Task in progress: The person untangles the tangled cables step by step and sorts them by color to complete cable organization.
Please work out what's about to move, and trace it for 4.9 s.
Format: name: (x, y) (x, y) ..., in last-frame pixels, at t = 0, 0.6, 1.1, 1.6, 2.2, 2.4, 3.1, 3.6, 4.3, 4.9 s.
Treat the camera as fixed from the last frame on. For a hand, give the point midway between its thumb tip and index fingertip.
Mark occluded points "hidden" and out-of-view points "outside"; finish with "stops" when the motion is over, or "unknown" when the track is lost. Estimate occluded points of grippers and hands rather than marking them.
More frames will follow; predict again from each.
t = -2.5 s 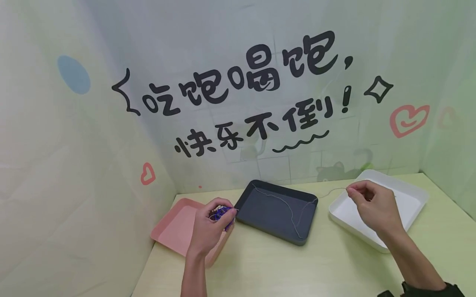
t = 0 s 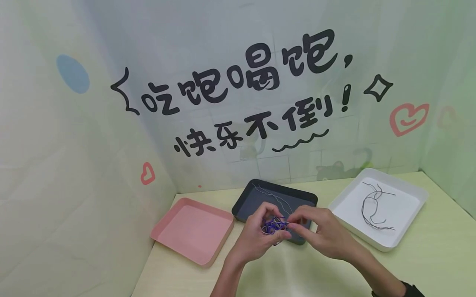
tangled bundle of cables: (274, 225) (271, 222) (259, 220) (246, 218) (242, 219) (242, 219) (239, 220) (224, 218) (229, 215) (231, 215)
thin grey cable: (281, 225) (290, 215) (293, 207) (292, 203) (296, 201) (297, 200) (300, 199) (338, 187) (288, 187) (279, 202)
left hand: (280, 222) (278, 216) (267, 215) (256, 214) (253, 215) (252, 217) (250, 217) (236, 212) (239, 209) (241, 210)
right hand: (283, 223) (293, 213) (310, 202) (319, 196) (327, 189) (330, 187) (335, 184) (349, 180) (299, 187) (293, 213)

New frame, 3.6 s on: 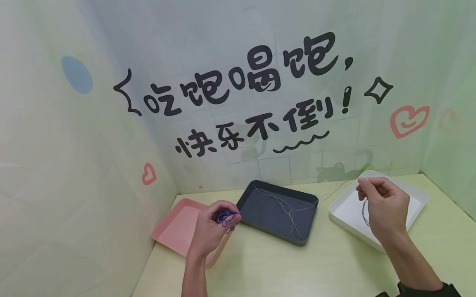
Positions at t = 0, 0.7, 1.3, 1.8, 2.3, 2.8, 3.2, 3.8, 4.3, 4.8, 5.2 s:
tangled bundle of cables: (225, 218) (230, 215) (232, 215) (238, 215) (256, 220) (263, 221) (271, 228) (269, 224) (266, 222) (258, 221) (248, 218)
thin grey cable: (338, 187) (289, 187) (280, 203) (278, 206) (276, 206) hidden hidden hidden hidden hidden hidden
thin grey cable: hidden hidden hidden hidden hidden hidden hidden (278, 220) (283, 218) (285, 209) (285, 215)
left hand: (237, 213) (240, 209) (242, 210) (249, 210) (265, 217) (272, 213) (276, 220) (278, 216) (275, 215) (269, 215) (260, 214)
right hand: (350, 181) (299, 188) (293, 214) (291, 217) (285, 216) (280, 218) (275, 219) (276, 218) (280, 215) (287, 211) (298, 213)

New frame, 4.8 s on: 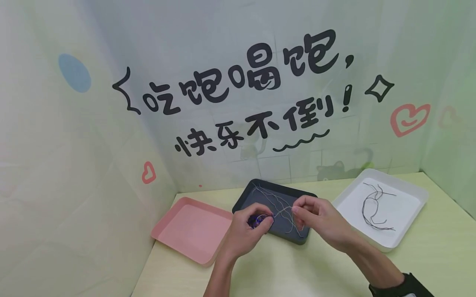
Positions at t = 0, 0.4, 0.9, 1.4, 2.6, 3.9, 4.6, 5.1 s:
tangled bundle of cables: (257, 220) (248, 218) (251, 219) (248, 218) (250, 221) (232, 213) (234, 212) (244, 213)
thin grey cable: (285, 209) (285, 215) (290, 208) (292, 207) (293, 204) (301, 188) (277, 200) (277, 202)
left hand: (269, 215) (260, 214) (260, 216) (257, 215) (254, 213) (235, 206) (237, 204) (245, 206)
right hand: (287, 211) (298, 213) (310, 203) (319, 201) (324, 195) (319, 191) (287, 207) (290, 212)

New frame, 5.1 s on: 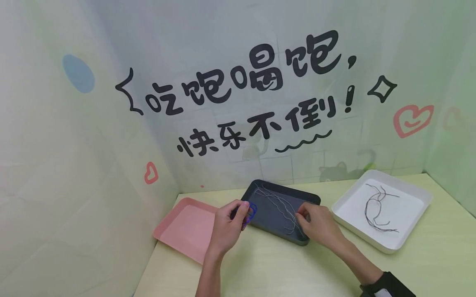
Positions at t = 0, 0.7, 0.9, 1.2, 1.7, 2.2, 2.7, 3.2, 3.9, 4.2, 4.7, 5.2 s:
tangled bundle of cables: (246, 214) (274, 224) (276, 226) (277, 229) (284, 234) (290, 219) (296, 216) (297, 218) (302, 226) (313, 217) (318, 208) (324, 202)
thin purple cable: hidden hidden hidden hidden hidden hidden hidden hidden (280, 213) (276, 206) (270, 205) (231, 198)
left hand: (247, 207) (268, 210) (268, 209) (266, 206) (272, 208) (272, 206) (278, 214) (275, 213) (261, 204) (246, 198) (229, 195) (212, 192)
right hand: (292, 213) (279, 216) (278, 219) (276, 223) (272, 230) (288, 212) (294, 208) (294, 213) (298, 221) (303, 213) (308, 207) (316, 202)

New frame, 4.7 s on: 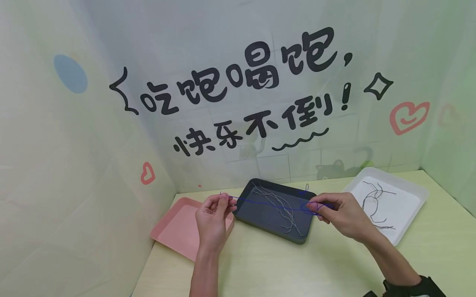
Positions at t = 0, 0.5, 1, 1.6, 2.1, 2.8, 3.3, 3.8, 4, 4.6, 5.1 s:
tangled bundle of cables: (315, 206) (321, 201) (326, 203) (329, 220) (328, 222) (312, 227) (312, 234) (320, 221) (322, 220) (327, 212) (329, 214)
thin purple cable: (266, 205) (228, 197) (211, 209) (184, 220) (186, 227) (197, 229) stops
thin purple cable: hidden hidden hidden hidden hidden hidden (300, 235) (288, 224) (282, 220) (279, 216) (273, 213)
left hand: (226, 194) (208, 192) (195, 195) (203, 221) (210, 234) (279, 214) (290, 226) (266, 216) (256, 211) (248, 207) (235, 205)
right hand: (305, 206) (313, 201) (317, 201) (322, 218) (320, 220) (304, 225) (305, 229) (311, 219) (312, 217) (315, 211) (319, 214)

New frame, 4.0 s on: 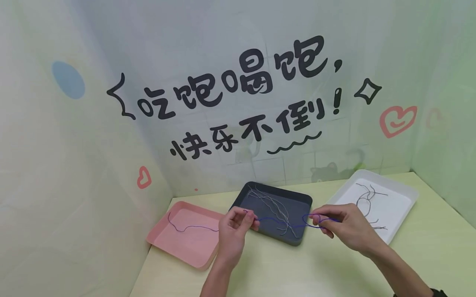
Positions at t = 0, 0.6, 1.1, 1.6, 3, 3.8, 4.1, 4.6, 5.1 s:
tangled bundle of cables: (315, 220) (320, 213) (322, 215) (321, 225) (319, 219) (318, 219) (318, 219) (317, 218) (307, 227)
thin purple cable: (275, 220) (272, 217) (267, 213) (260, 215) (168, 209) (179, 229) (181, 227) stops
left hand: (251, 213) (243, 209) (230, 206) (221, 205) (197, 222) (208, 239) (206, 239) (241, 218) (295, 226)

